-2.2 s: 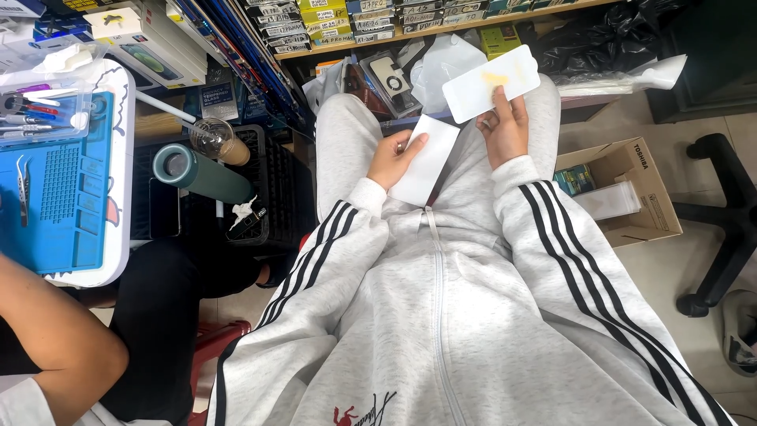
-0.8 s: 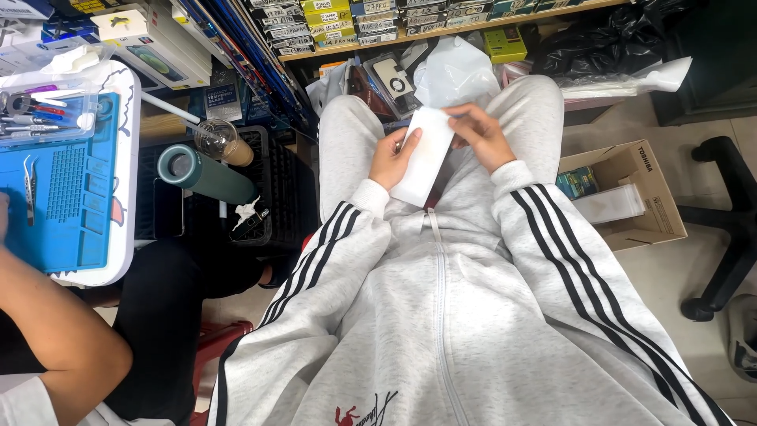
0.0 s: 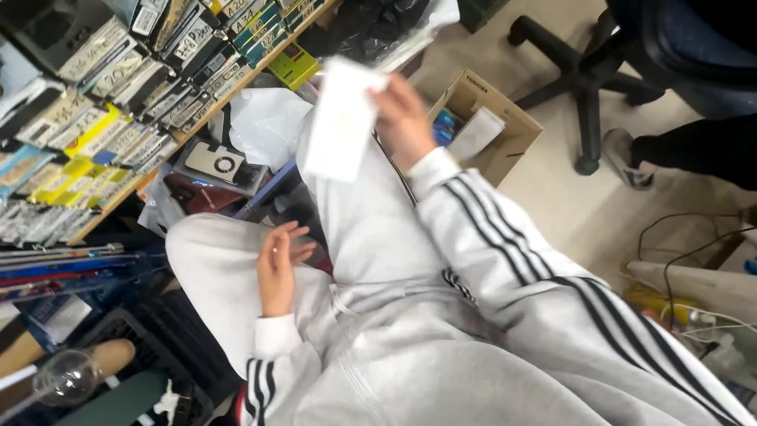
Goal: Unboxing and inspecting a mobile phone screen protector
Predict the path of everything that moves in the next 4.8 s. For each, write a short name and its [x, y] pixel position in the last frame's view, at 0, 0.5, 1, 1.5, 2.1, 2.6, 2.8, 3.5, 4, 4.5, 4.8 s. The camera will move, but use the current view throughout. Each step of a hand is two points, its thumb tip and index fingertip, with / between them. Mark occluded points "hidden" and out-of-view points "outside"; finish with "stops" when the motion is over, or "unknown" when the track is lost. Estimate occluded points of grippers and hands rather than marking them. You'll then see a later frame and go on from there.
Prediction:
white protective sleeve: [343, 118] [469, 146] hidden hidden hidden hidden hidden hidden hidden hidden hidden
stack of white sleeves: [475, 134] [475, 134] [473, 142] [468, 146] [501, 97] [439, 91] [434, 96] [299, 189] [311, 155] [343, 177] [330, 191]
left hand: [281, 233]/[295, 224] [299, 224]/[309, 223] [298, 225]/[306, 225] [301, 224]/[308, 224] [286, 156]/[309, 157] [105, 66]/[281, 101] [97, 169]/[247, 164] [283, 153]/[271, 105] [324, 130]/[276, 90] [341, 157]/[342, 150] [332, 178]/[340, 165]
right hand: [370, 92]/[368, 85] [486, 142]/[489, 143] [483, 142]/[495, 145] [465, 144]/[484, 143] [504, 95]/[518, 84] [444, 80]/[449, 65] [436, 83]/[442, 67] [325, 171]/[311, 182] [348, 145]/[329, 148] [443, 162]/[449, 169] [424, 156]/[438, 166]

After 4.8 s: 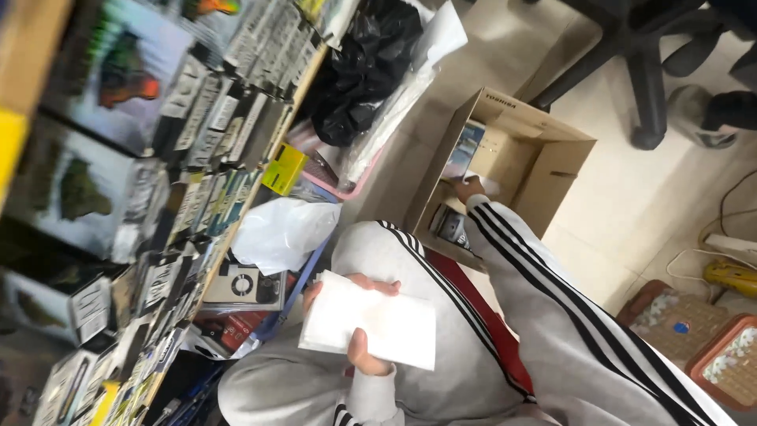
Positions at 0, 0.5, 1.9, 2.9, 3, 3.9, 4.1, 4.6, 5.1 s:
stack of white sleeves: [369, 322] [365, 315] [337, 362] [268, 387] [271, 384] outside [255, 411] hidden hidden
blue Airbag screen protector box: [465, 150] [463, 149] [497, 204] [416, 348] [413, 353] [405, 329] [363, 382] [359, 377] outside
left hand: [368, 310]/[369, 280] [348, 300]/[340, 272] [317, 362]/[295, 312] [233, 397]/[221, 354] [236, 394]/[223, 352] outside/[275, 397] outside/[256, 400] [286, 398]/[287, 385] outside/[273, 402]
right hand: [448, 180]/[466, 182] [446, 175]/[462, 178] [524, 213]/[528, 197] [437, 334]/[425, 323] [436, 337]/[422, 327] [438, 326]/[424, 302] [438, 333]/[424, 307] [423, 352]/[410, 316] [381, 372]/[364, 338]

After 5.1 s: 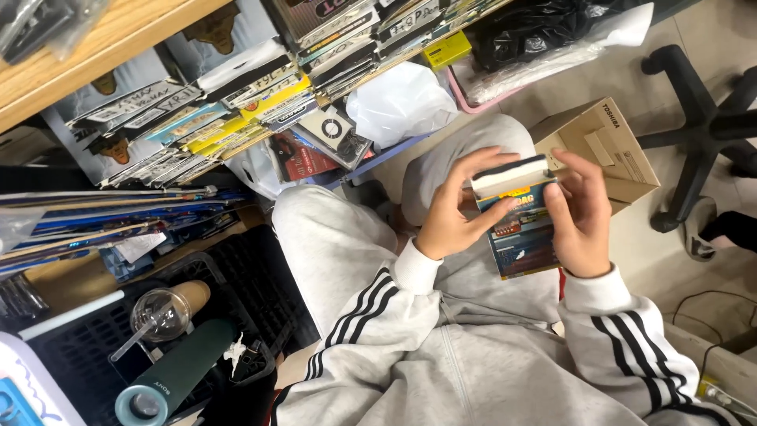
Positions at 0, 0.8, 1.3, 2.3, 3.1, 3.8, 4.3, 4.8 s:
blue Airbag screen protector box: [520, 220] [527, 231] [527, 236] [506, 259] [506, 264] [505, 269] [481, 277] [466, 276]
left hand: [515, 203]/[498, 147] [512, 192]/[525, 178] [520, 197]/[529, 183] [486, 224]/[493, 205] [474, 227]/[488, 216] [481, 239]/[490, 219] [473, 247]/[474, 221] [445, 246]/[448, 233]
right hand: [555, 188]/[558, 156] [567, 185]/[556, 169] [567, 189]/[559, 172] [535, 208]/[522, 204] [532, 216]/[521, 212] [536, 225]/[519, 221] [499, 234]/[482, 225] [469, 231]/[468, 242]

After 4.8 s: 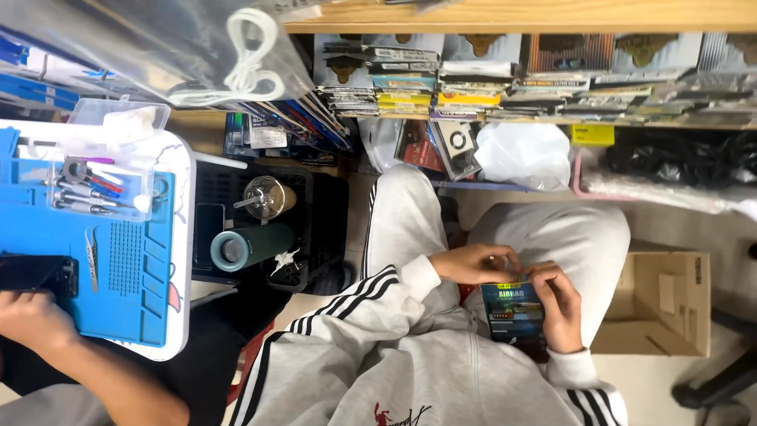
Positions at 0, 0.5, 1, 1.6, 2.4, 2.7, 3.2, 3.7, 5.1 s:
blue Airbag screen protector box: [515, 310] [487, 279] [320, 151] [330, 115] [330, 105] [320, 106] [331, 99] [335, 88] hidden
left hand: [512, 277]/[517, 270] [468, 258]/[469, 252] [290, 190]/[291, 181] [313, 165]/[307, 146] [322, 156]/[311, 132] [332, 146]/[313, 133] [315, 146]/[327, 120] [332, 124]/[351, 104] [439, 218]/[446, 206]
right hand: [541, 277]/[533, 285] [589, 255]/[578, 251] [585, 244]/[578, 244] [585, 243]/[579, 244] [585, 243]/[578, 243] [585, 244]/[578, 243] [583, 243]/[577, 243] [579, 242]/[576, 244] [597, 247]/[593, 244]

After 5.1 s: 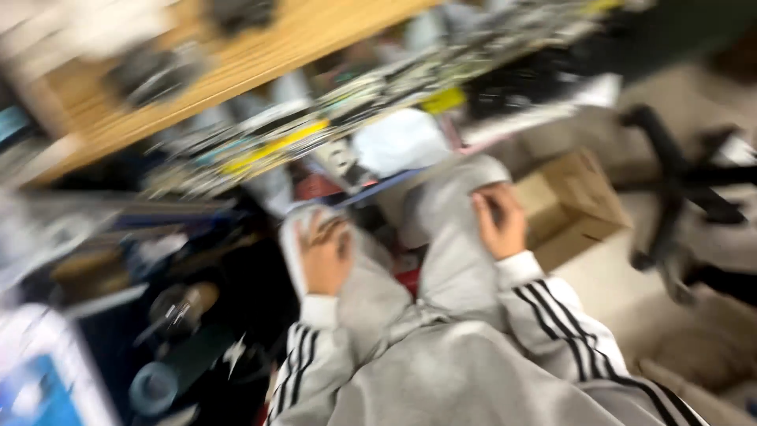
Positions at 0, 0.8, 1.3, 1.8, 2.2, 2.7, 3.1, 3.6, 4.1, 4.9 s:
black HD Glass box: hidden [492, 248] [490, 242] [491, 238] [489, 245] [523, 229] [565, 205] [453, 179] [402, 219] [404, 223]
left hand: [350, 238]/[350, 225] [357, 228]/[363, 222] [361, 223]/[366, 219] [364, 228]/[367, 222] [365, 226]/[370, 219] [368, 224]/[372, 218] [377, 221]/[378, 214] [414, 231]/[377, 181] [391, 252]/[373, 205] [382, 254]/[379, 207]
right hand: [479, 197]/[476, 196] [502, 248]/[510, 247] [490, 251]/[504, 241] [487, 243]/[500, 237] [489, 244]/[497, 234] [526, 229]/[544, 229] [575, 210]/[593, 215] [469, 185]/[491, 167] [432, 202]/[427, 196] [441, 214]/[437, 206]

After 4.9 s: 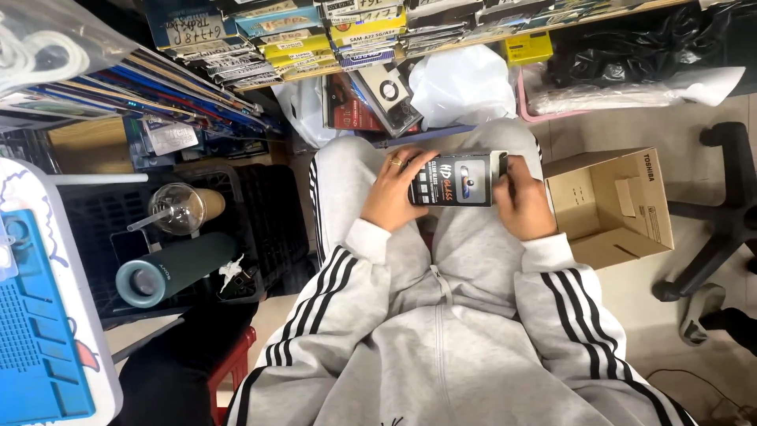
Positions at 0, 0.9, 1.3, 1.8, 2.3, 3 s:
black HD Glass box: [455, 180] [474, 177] [499, 187] [514, 184] [511, 168] [513, 161]
left hand: [420, 209]/[434, 155] [459, 208]/[470, 146] [530, 226]/[518, 142] [563, 231]/[560, 137] [537, 183]/[536, 116] [507, 161]/[514, 94]
right hand: [502, 180]/[498, 171] [517, 163]/[519, 145] [524, 164]/[509, 143] [529, 159]/[504, 145] [532, 159]/[515, 138] [544, 156]/[529, 133]

